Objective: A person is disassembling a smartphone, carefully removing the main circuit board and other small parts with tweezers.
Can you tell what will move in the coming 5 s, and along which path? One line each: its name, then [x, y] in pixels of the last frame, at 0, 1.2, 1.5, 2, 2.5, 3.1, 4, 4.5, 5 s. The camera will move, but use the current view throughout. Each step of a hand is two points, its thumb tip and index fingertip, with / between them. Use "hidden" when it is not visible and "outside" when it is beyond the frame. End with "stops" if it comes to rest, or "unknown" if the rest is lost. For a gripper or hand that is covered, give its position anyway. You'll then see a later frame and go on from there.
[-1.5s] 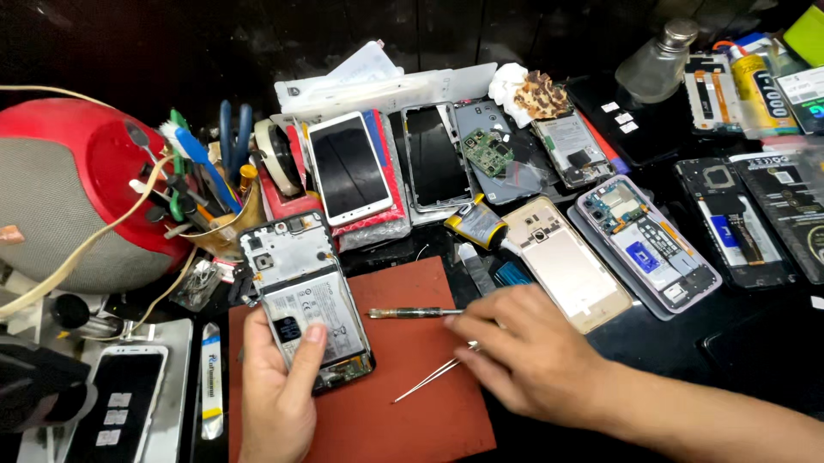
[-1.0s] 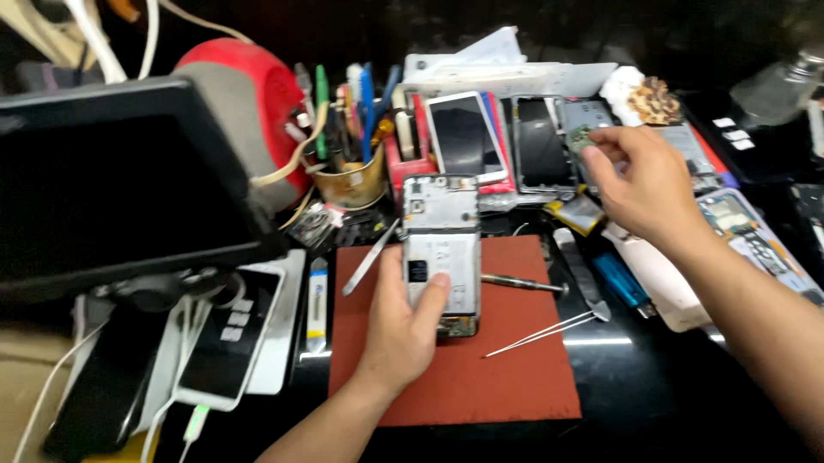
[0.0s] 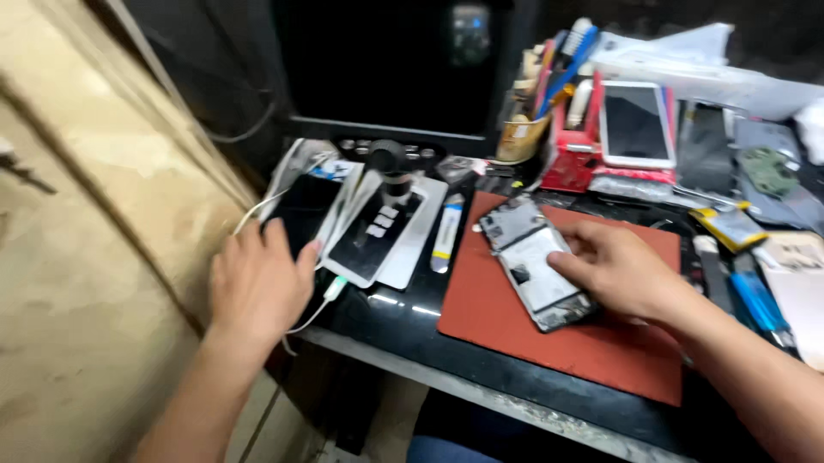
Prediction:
black smartphone: [304, 212] [288, 217] [348, 285] [483, 299] [482, 299] [478, 301] [498, 279] [508, 277] [512, 280]
white phone with three stickers and charging cable: [377, 231] [377, 231] [377, 231] [377, 231] [384, 217] [289, 216] [289, 230] stops
left hand: [315, 245]/[274, 234] [313, 250]/[237, 213] [364, 337]/[301, 279] [413, 246]/[376, 210] [402, 237]/[360, 208] [307, 223]/[270, 204] [494, 305]/[464, 225] [534, 319]/[490, 229] [541, 324]/[505, 231]
right hand: [551, 257]/[543, 245] [539, 282]/[555, 227] [492, 349]/[480, 306] [486, 319]/[471, 347] [488, 316]/[502, 356] [487, 320]/[477, 333] [488, 324]/[473, 324] [513, 349]/[506, 344] [525, 310]/[524, 352]

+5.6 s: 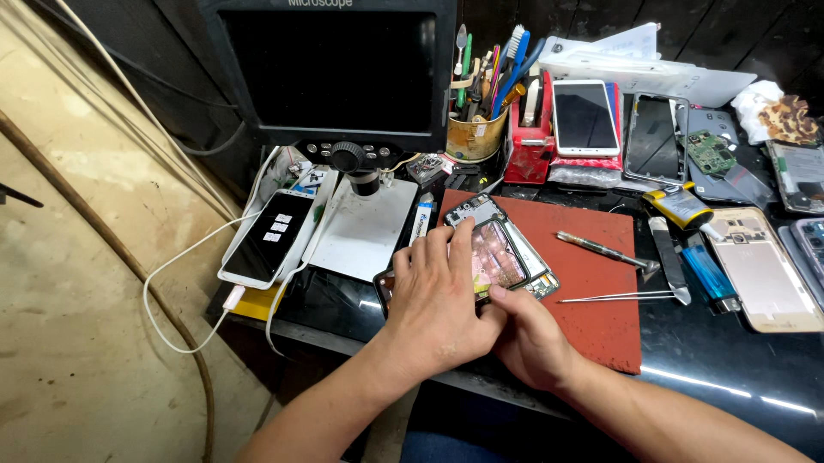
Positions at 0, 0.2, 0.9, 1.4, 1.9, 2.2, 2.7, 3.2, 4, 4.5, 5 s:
opened smartphone with exposed battery: [521, 251] [521, 251] [521, 251] [521, 251] [521, 251] [521, 251] [534, 240] [536, 237] [577, 184] [568, 175] [592, 192]
black smartphone: [474, 266] [474, 266] [464, 261] [377, 223] [357, 236] stops
green circuit board: [709, 153] [709, 153] [709, 153] [709, 153] [709, 153] [709, 153] [709, 153] [709, 153] [709, 153] [703, 148] [651, 144]
left hand: [500, 304]/[467, 221] [490, 309]/[466, 224] [477, 309]/[444, 222] [395, 235]/[342, 191] [446, 245]/[429, 211] [517, 268]/[472, 197] [535, 267]/[493, 173] [548, 261]/[513, 212] [582, 203]/[565, 169] [575, 193]/[558, 158] [588, 202]/[579, 162]
right hand: [493, 288]/[460, 261] [491, 291]/[457, 288] [473, 298]/[451, 293] [495, 319]/[487, 268] [633, 250]/[631, 218] [707, 255]/[703, 221] [763, 291]/[769, 257] [750, 290]/[757, 252] [741, 146]/[766, 136] [731, 146]/[748, 140] [700, 121]/[705, 110]

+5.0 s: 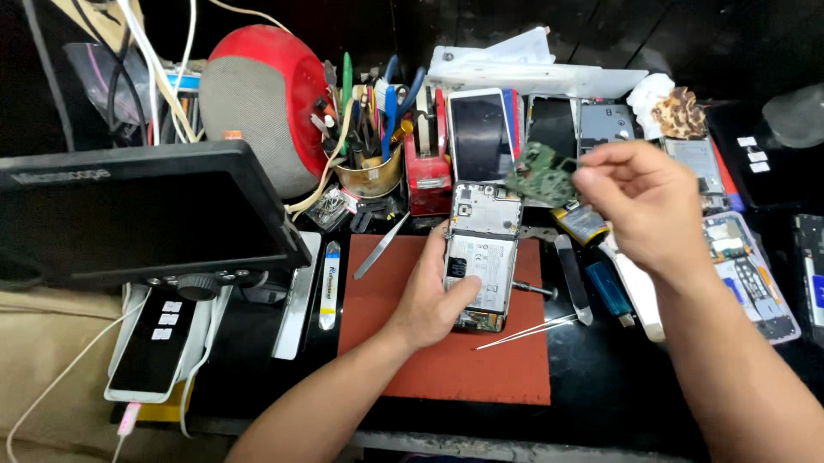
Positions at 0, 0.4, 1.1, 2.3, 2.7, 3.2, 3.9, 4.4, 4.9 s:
opened smartphone with exposed battery: [482, 257] [486, 261] [487, 263] [488, 271] [485, 279] [475, 289] stops
green circuit board: [543, 175] [503, 205] [498, 217] [493, 224] [492, 233] [481, 245] [479, 244] [475, 245] [471, 247]
left hand: [476, 276]/[468, 220] [480, 286]/[477, 223] [482, 290]/[479, 226] [484, 285]/[480, 236] [483, 282]/[479, 247] [474, 260]/[470, 260] [469, 257]/[468, 256] [466, 256]/[466, 258] [474, 257]/[467, 257]
right hand: [577, 175]/[582, 162] [541, 199]/[542, 182] [529, 205]/[532, 192] [524, 215]/[532, 200] [522, 226]/[534, 213] [508, 237]/[520, 225] [495, 249]/[493, 224] [489, 244]/[485, 222] [485, 244]/[481, 223]

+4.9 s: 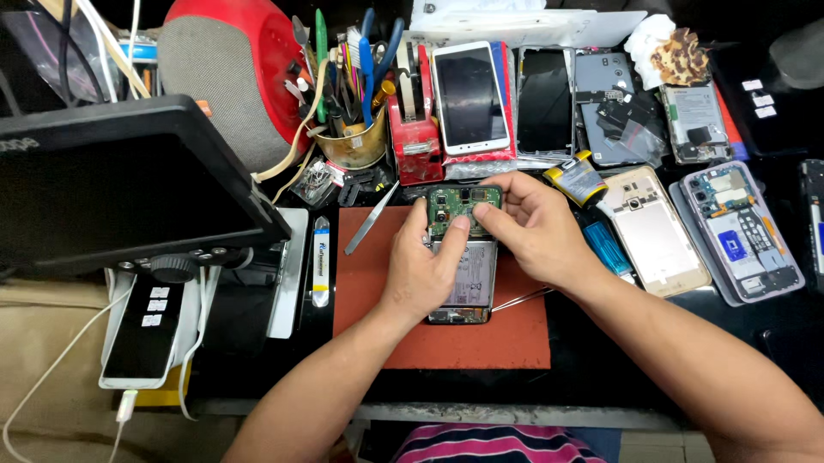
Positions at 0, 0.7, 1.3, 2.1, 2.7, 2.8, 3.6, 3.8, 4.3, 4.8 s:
opened smartphone with exposed battery: [465, 255] [479, 237] [471, 245] [462, 241] [455, 241] [453, 238] [462, 235] [450, 232] [425, 201] [442, 176]
green circuit board: [463, 212] [484, 189] [475, 201] [461, 198] [453, 197] [451, 194] [460, 193] [441, 183] [403, 153] [429, 124]
left hand: [466, 220]/[458, 220] [445, 212]/[476, 206] [472, 232]/[471, 214] [462, 220]/[462, 205] [456, 221]/[451, 203] [454, 216]/[449, 203] [464, 218]/[455, 207] [447, 208]/[441, 205] [405, 181]/[410, 172] [442, 207]/[428, 176]
right hand: [477, 206]/[472, 185] [502, 182]/[496, 160] [491, 200]/[488, 175] [482, 197]/[469, 179] [484, 199]/[464, 185] [469, 221]/[459, 178] [476, 215]/[470, 177] [491, 214]/[474, 174] [468, 234]/[447, 215] [478, 220]/[465, 201]

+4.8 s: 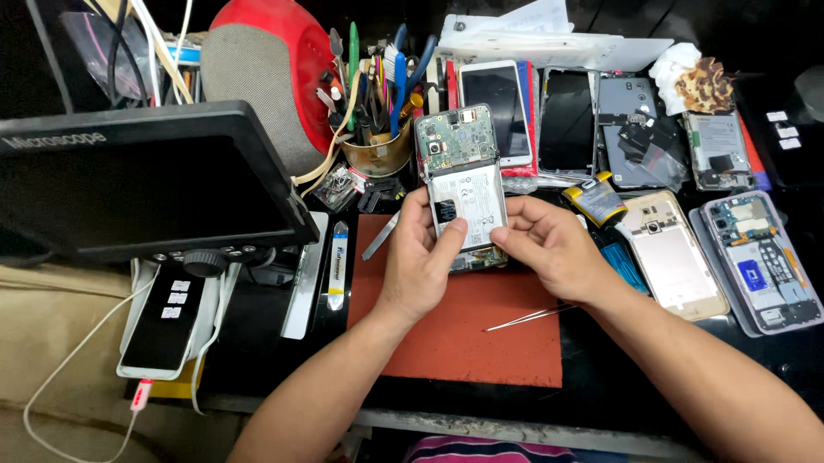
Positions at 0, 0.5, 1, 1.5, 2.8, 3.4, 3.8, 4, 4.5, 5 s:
opened smartphone with exposed battery: [463, 190] [461, 198] [449, 240] [481, 259] [474, 260] [467, 261] [460, 269] [450, 275] [428, 296] [428, 296]
green circuit board: [455, 139] [456, 145] [442, 193] [484, 214] [501, 207] [502, 212] [496, 227] [480, 235] [454, 248] [454, 248]
small clear plastic bag: [662, 167] [662, 167] [662, 167] [662, 167] hidden [666, 172] [664, 163] [617, 197] [528, 231] [460, 226]
left hand: [463, 220]/[451, 189] [457, 214]/[447, 187] [448, 217]/[444, 204] [492, 244]/[477, 222] [476, 232]/[481, 219] [480, 237]/[479, 227] [468, 253]/[470, 240] [460, 251]/[459, 240] [440, 249]/[405, 246] [449, 217]/[463, 210]
right hand: [496, 235]/[484, 216] [493, 241]/[482, 225] [481, 254]/[474, 233] [493, 232]/[496, 237] [676, 113]/[671, 100] [660, 176]/[667, 152] [669, 161]/[674, 151] [622, 182]/[626, 170] [543, 226]/[543, 217] [510, 288]/[504, 256]

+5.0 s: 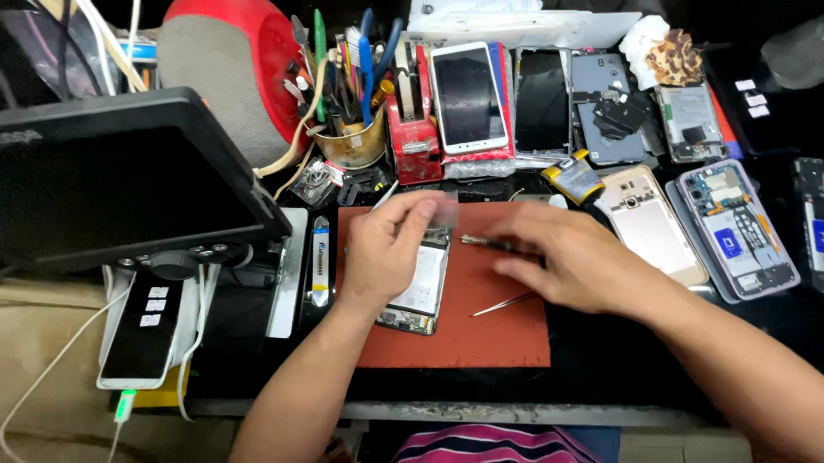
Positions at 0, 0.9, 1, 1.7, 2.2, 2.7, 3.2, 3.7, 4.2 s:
small clear plastic bag: [440, 210] [446, 227] [447, 226] [450, 232] [450, 233] [450, 233] [457, 234] [459, 223] [463, 233]
long metal tweezers: [509, 304] [556, 147] [537, 147] [490, 164] [488, 171] [496, 171] [554, 134] [590, 166] [584, 201]
tiny dark phone component: hidden hidden hidden hidden hidden hidden [459, 193] [513, 205] [525, 224]
left hand: [429, 201]/[443, 193] [450, 230]/[454, 211] [450, 231]/[454, 210] [447, 231]/[459, 212] [449, 232]/[459, 212] [448, 231]/[460, 213] [453, 231]/[464, 217] [474, 241]/[468, 212] [469, 227]/[476, 216]
right hand: [495, 269]/[488, 237] [521, 176]/[532, 149] [504, 173]/[513, 149] [470, 196]/[479, 182] [468, 204]/[462, 184] [474, 198]/[473, 179] [528, 153]/[544, 131] [582, 176]/[597, 155] [589, 208]/[601, 188]

